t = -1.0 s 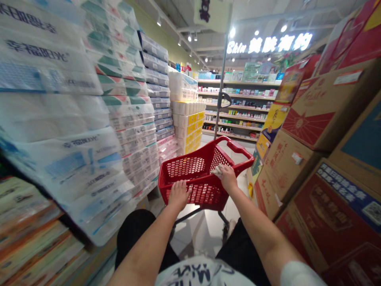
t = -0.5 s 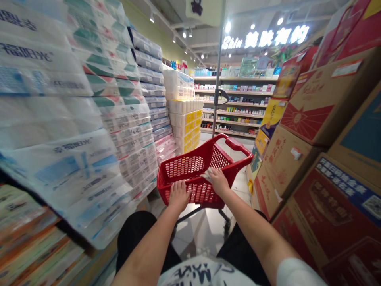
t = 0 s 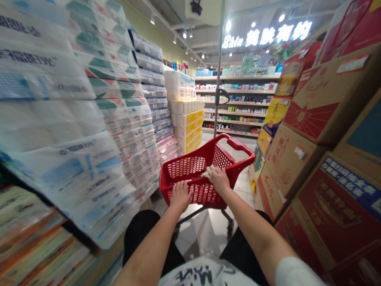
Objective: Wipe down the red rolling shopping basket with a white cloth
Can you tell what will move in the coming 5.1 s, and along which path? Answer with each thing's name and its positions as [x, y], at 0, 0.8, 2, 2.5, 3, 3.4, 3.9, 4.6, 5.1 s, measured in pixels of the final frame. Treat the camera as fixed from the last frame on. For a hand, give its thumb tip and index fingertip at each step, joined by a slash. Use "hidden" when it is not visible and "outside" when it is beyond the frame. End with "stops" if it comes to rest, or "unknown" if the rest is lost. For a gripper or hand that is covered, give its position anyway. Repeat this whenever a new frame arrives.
crumpled white cloth: [207, 173] [210, 180] [202, 184] [207, 182] [204, 184] [198, 185] [208, 183] [213, 182] [189, 187]
left hand: [191, 191]/[185, 181] [201, 181]/[206, 172] [197, 182]/[200, 175] [200, 180]/[202, 174] [198, 182]/[200, 178] [193, 183]/[195, 177] [200, 181]/[203, 175] [206, 180]/[209, 173] [183, 186]/[186, 180]
right hand: [207, 176]/[206, 171] [222, 166]/[221, 169] stops

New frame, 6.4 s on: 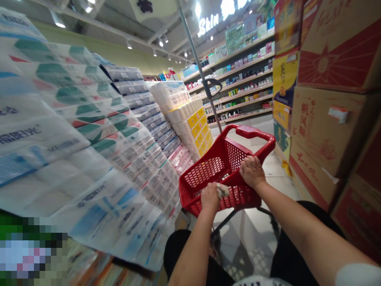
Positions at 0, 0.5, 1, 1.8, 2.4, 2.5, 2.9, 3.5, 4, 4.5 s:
red rolling shopping basket: [224, 173] [226, 172] [225, 171] [225, 171] [223, 172] [222, 173] [222, 173] [222, 172] [222, 173] [218, 168]
crumpled white cloth: [222, 191] [227, 190] [215, 194] [219, 193] [215, 196] [217, 192] [238, 185] [233, 188] [233, 190] [226, 190]
left hand: [215, 190]/[215, 185] [220, 189]/[219, 182] [210, 194]/[210, 188] [215, 193]/[215, 185] [209, 197]/[212, 186] [214, 193]/[214, 179] [217, 188]/[216, 177] [215, 188]/[214, 189] [223, 186]/[221, 187] [217, 183]/[216, 184]
right hand: [241, 166]/[241, 166] [241, 166]/[241, 166] [241, 166]/[241, 166] [241, 166]/[241, 166] [234, 172]/[231, 172] [223, 185]/[218, 180] [238, 184]/[239, 178] [235, 188]/[233, 184] [236, 191]/[231, 186] [229, 192]/[224, 188]

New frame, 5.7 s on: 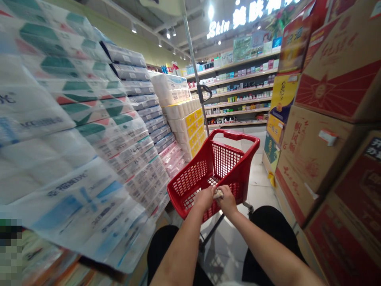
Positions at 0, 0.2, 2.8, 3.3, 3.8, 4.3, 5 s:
red rolling shopping basket: [212, 176] [211, 179] [217, 183] stops
crumpled white cloth: [218, 194] [220, 197] hidden [222, 210] [214, 217] [219, 217] [227, 203]
left hand: [215, 188]/[214, 192] [215, 194]/[215, 197] [209, 207]/[207, 208] [214, 201]/[213, 205] stops

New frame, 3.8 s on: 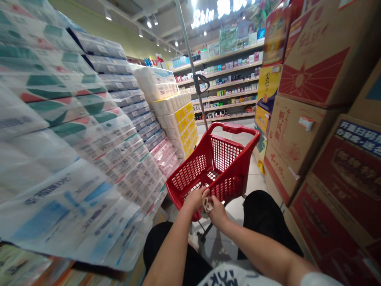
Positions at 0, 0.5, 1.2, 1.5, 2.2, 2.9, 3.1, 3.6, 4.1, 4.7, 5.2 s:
crumpled white cloth: [208, 205] [213, 205] [220, 191] [223, 191] [221, 186] [227, 189] [224, 184] [228, 186] [222, 182] [222, 181] [231, 180]
left hand: [208, 189]/[208, 193] [208, 189]/[207, 192] [207, 190]/[207, 192] [207, 190]/[207, 191] [215, 182]/[212, 184] [214, 183]/[211, 185] [213, 183]/[210, 184] [212, 182]/[210, 184] [208, 186]/[210, 179] [208, 185]/[209, 180] [218, 185]/[217, 171]
right hand: [207, 205]/[206, 200] [212, 203]/[211, 199] [219, 188]/[220, 187] [222, 186]/[222, 187] [219, 186]/[222, 183] [226, 189]/[226, 183] [226, 185]/[228, 180] [228, 185]/[227, 180] [226, 180]/[225, 175] [222, 180]/[225, 174] [230, 182]/[231, 175]

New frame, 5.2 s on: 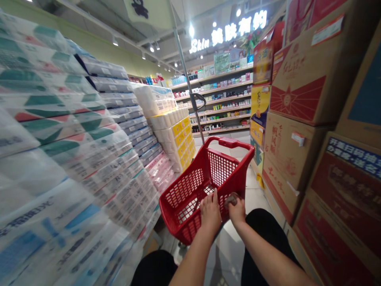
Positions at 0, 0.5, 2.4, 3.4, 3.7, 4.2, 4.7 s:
crumpled white cloth: [231, 199] [229, 193] [222, 205] [213, 215] [212, 216] [202, 213] [199, 220]
left hand: [217, 206]/[216, 190] [213, 207]/[212, 191] [204, 207]/[204, 191] [198, 214]/[198, 198] [197, 215]/[199, 198] [190, 222]/[192, 206] [186, 227]/[185, 210]
right hand: [230, 202]/[230, 193] [229, 194]/[231, 188] [220, 204]/[220, 200] [211, 214]/[208, 210] [211, 215]/[209, 211] [204, 216]/[202, 211] [200, 219]/[198, 215]

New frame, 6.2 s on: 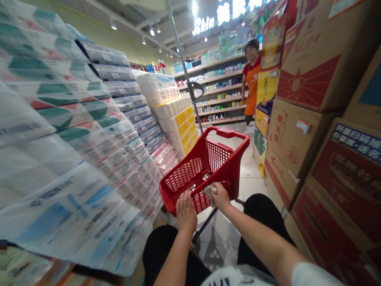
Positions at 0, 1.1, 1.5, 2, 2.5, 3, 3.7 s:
crumpled white cloth: [210, 193] [219, 184] [222, 188] [227, 186] [222, 172] [216, 171] [194, 194]
left hand: [191, 206]/[190, 191] [196, 201]/[195, 186] [203, 195]/[202, 181] [201, 195]/[202, 181] [199, 199]/[200, 184] [195, 203]/[195, 188] [190, 207]/[189, 192]
right hand: [212, 192]/[210, 188] [221, 184]/[220, 180] [225, 184]/[223, 181] [229, 179]/[227, 177] [224, 170]/[224, 167] [216, 170]/[214, 170] [197, 191]/[196, 189]

